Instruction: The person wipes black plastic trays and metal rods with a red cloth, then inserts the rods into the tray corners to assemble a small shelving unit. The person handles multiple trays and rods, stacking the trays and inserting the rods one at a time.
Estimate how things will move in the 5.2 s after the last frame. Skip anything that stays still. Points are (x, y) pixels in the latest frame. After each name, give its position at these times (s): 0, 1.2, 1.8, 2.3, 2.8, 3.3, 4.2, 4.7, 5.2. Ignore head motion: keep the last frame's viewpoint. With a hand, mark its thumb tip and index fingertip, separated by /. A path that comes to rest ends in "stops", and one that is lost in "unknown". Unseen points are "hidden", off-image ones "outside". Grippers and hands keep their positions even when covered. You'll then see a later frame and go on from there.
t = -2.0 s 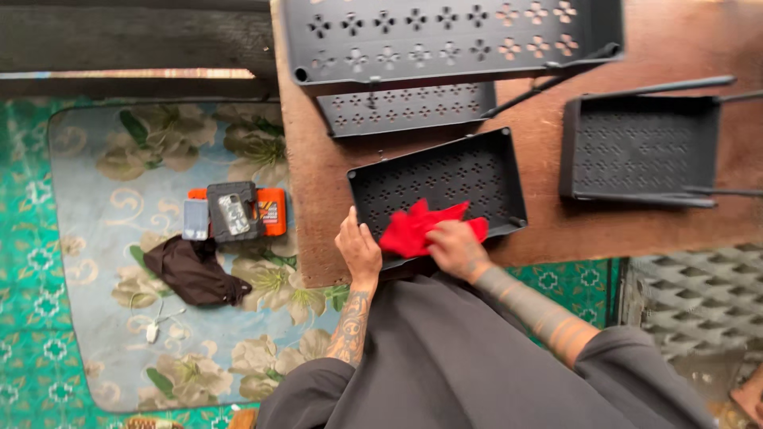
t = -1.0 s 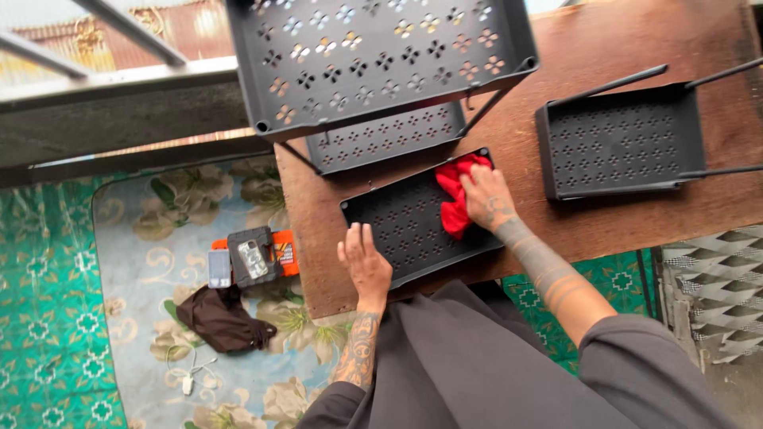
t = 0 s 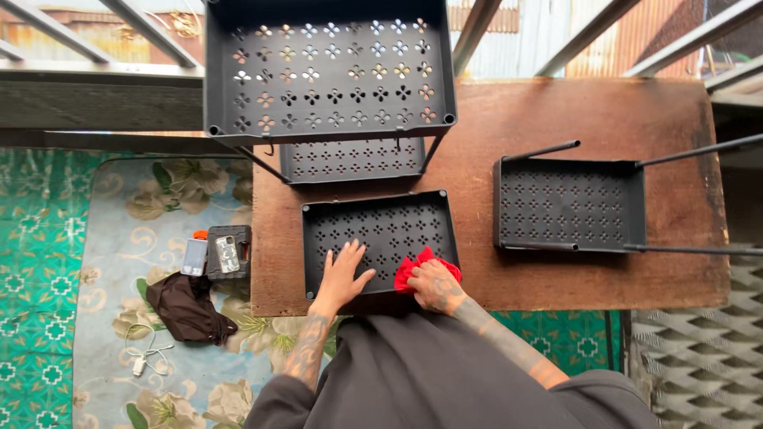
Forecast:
black perforated plastic tray: (380, 244) (379, 269) (365, 278) (363, 276) (361, 268) (363, 264) (363, 274) (362, 273) (351, 273)
red cloth: (422, 269) (419, 240) (419, 249) (432, 242) (465, 198) (381, 264) (366, 270) (404, 241) (394, 239)
left hand: (373, 271)/(361, 245) (328, 270)/(321, 285) (303, 250)/(313, 273) (290, 249)/(304, 277) (264, 252)/(282, 279) (281, 254)/(290, 280) (303, 269)/(312, 279) (295, 253)/(308, 288) (294, 256)/(306, 290)
right hand: (414, 294)/(413, 288) (408, 245)/(412, 230) (400, 256)/(412, 254) (416, 248)/(426, 243) (478, 214)/(479, 196) (378, 279)/(395, 261) (376, 291)/(383, 267) (414, 254)/(419, 238) (396, 256)/(404, 240)

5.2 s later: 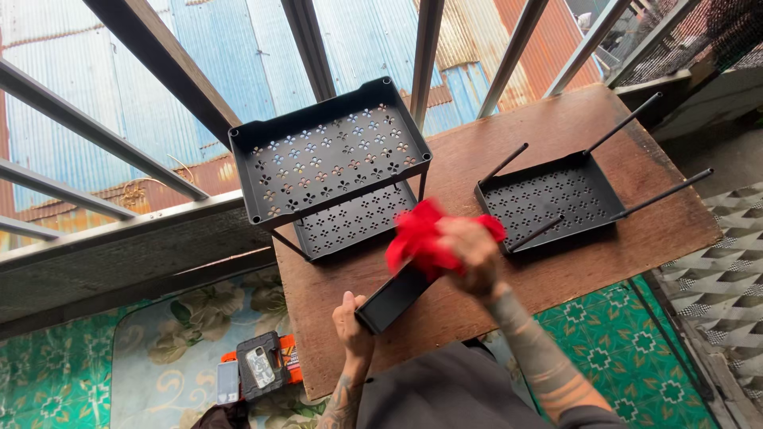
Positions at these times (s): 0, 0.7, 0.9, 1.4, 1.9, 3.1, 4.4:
black perforated plastic tray: (399, 292) (411, 280) (413, 288) (421, 273) (412, 284) (413, 289) (433, 273)
red cloth: (427, 240) (429, 229) (435, 246) (422, 284) (514, 238) (447, 256) (418, 289)
left hand: (348, 293)/(366, 321) (353, 287)/(365, 314) (351, 290)/(372, 314) (403, 303)/(406, 304) (355, 294)/(353, 318) (368, 302)/(360, 316) (394, 276)/(400, 293)
right hand: (434, 252)/(435, 238) (447, 234)/(446, 222) (446, 250)/(448, 234) (414, 307)/(418, 282) (550, 245)/(544, 229) (442, 266)/(438, 250) (430, 319)/(425, 292)

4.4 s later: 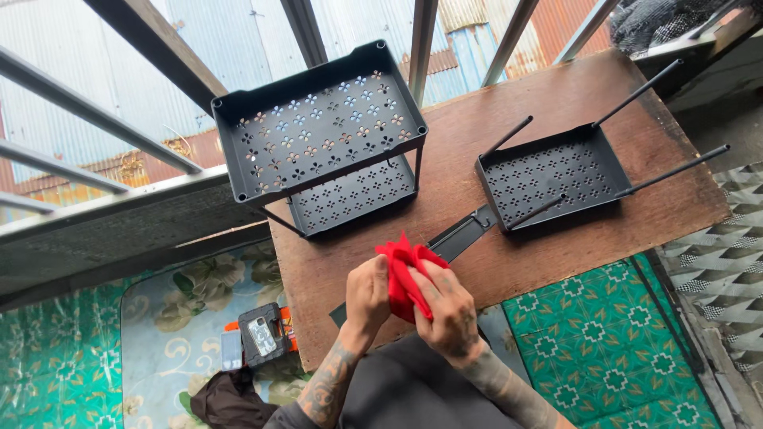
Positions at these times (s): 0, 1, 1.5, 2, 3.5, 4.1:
black perforated plastic tray: (423, 257) (389, 276) (392, 272) (402, 251) (405, 266) (405, 272)
red cloth: (407, 274) (415, 267) (398, 276) (392, 276) (465, 213) (472, 215)
left hand: (383, 261)/(390, 278) (323, 297)/(321, 311) (329, 293)/(327, 309) (361, 278)/(354, 274) (455, 248)/(441, 214) (456, 248)/(445, 211)
right hand: (419, 305)/(414, 278) (424, 285)/(415, 263) (409, 287)/(399, 270) (396, 291)/(393, 274) (473, 231)/(463, 210) (475, 219)/(467, 205)

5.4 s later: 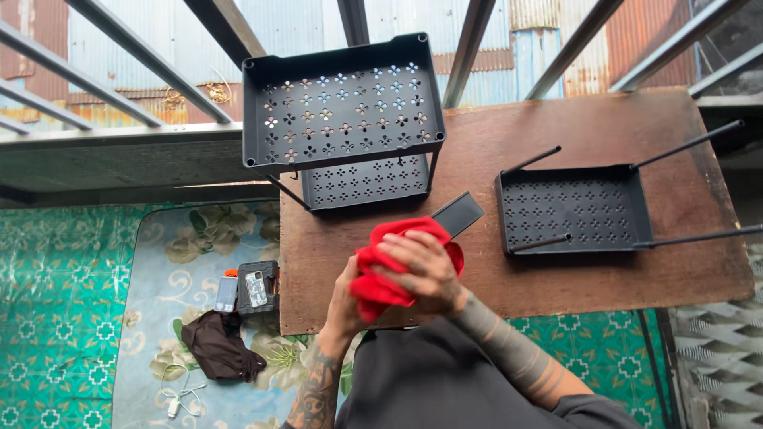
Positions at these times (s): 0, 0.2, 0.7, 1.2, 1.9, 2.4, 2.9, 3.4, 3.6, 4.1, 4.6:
black perforated plastic tray: (423, 244) (403, 243) (403, 261) (404, 265) (386, 251) (386, 266) (383, 264) (391, 258) (376, 256) (382, 255) (393, 250)
red cloth: (393, 262) (462, 207) (472, 214) (474, 219) (456, 228) (414, 251) (419, 250) (467, 228) (461, 230) (452, 241) (398, 226)
left hand: (396, 292)/(379, 258) (383, 284)/(362, 266) (388, 292)/(375, 269) (389, 297)/(374, 272) (357, 276)/(324, 230) (372, 282)/(359, 251) (364, 280)/(344, 259) (361, 281)/(339, 258) (338, 266)/(324, 249) (331, 245)/(324, 243) (351, 249)/(322, 236)
right hand: (387, 290)/(375, 268) (463, 209)/(463, 191) (435, 215)/(432, 195) (440, 214)/(438, 200) (469, 220)/(450, 215) (395, 271)/(393, 245) (388, 276)/(395, 247) (474, 237)/(488, 216) (465, 241)/(476, 225) (467, 238)/(465, 236) (407, 232)/(410, 216)

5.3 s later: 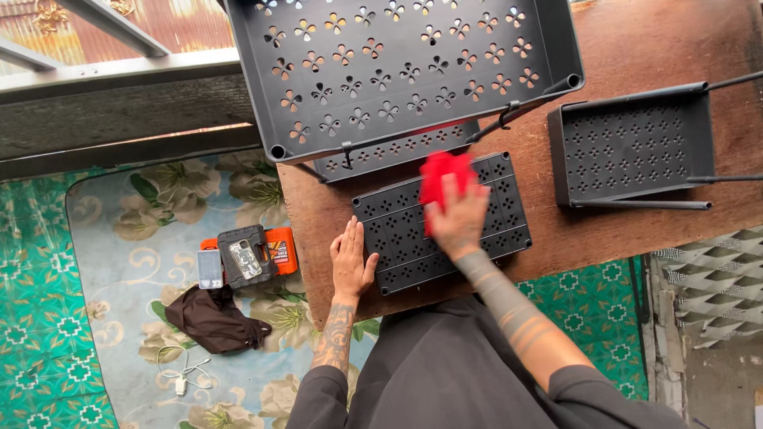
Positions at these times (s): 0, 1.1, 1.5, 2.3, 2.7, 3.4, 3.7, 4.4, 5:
red cloth: (444, 186) (482, 175) (365, 227) (422, 226) (386, 242) (382, 233) (448, 198) (469, 183) (489, 167)
left hand: (376, 253)/(357, 224) (371, 249)/(356, 222) (367, 245)/(360, 222) (360, 248)/(349, 221) (361, 248)/(351, 220) (363, 244)/(353, 215) (364, 245)/(349, 218) stops
right hand: (431, 206)/(450, 177) (481, 190)/(485, 162) (367, 250)/(359, 222) (441, 256)/(431, 229) (392, 275)/(383, 241) (379, 268)/(374, 232) (454, 224)/(453, 196) (470, 208)/(474, 179) (483, 193)/(497, 159)

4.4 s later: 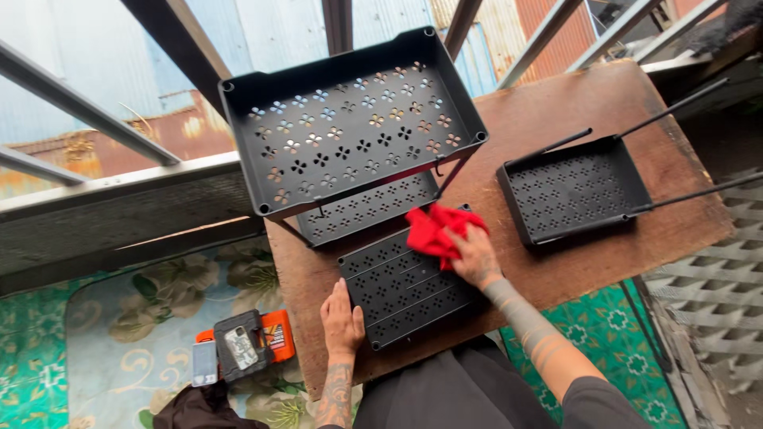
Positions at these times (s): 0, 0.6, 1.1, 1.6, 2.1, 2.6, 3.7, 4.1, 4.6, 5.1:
red cloth: (441, 232) (455, 216) (405, 245) (368, 282) (383, 272) (461, 251) (452, 236) (363, 276) (402, 244) (430, 241)
right hand: (447, 254)/(444, 228) (456, 239)/(460, 208) (426, 267)/(410, 245) (382, 319)/(365, 303) (387, 310)/(371, 289) (440, 288)/(447, 282) (447, 272)/(453, 259) (376, 310)/(355, 292) (404, 284)/(404, 273) (450, 265)/(437, 243)

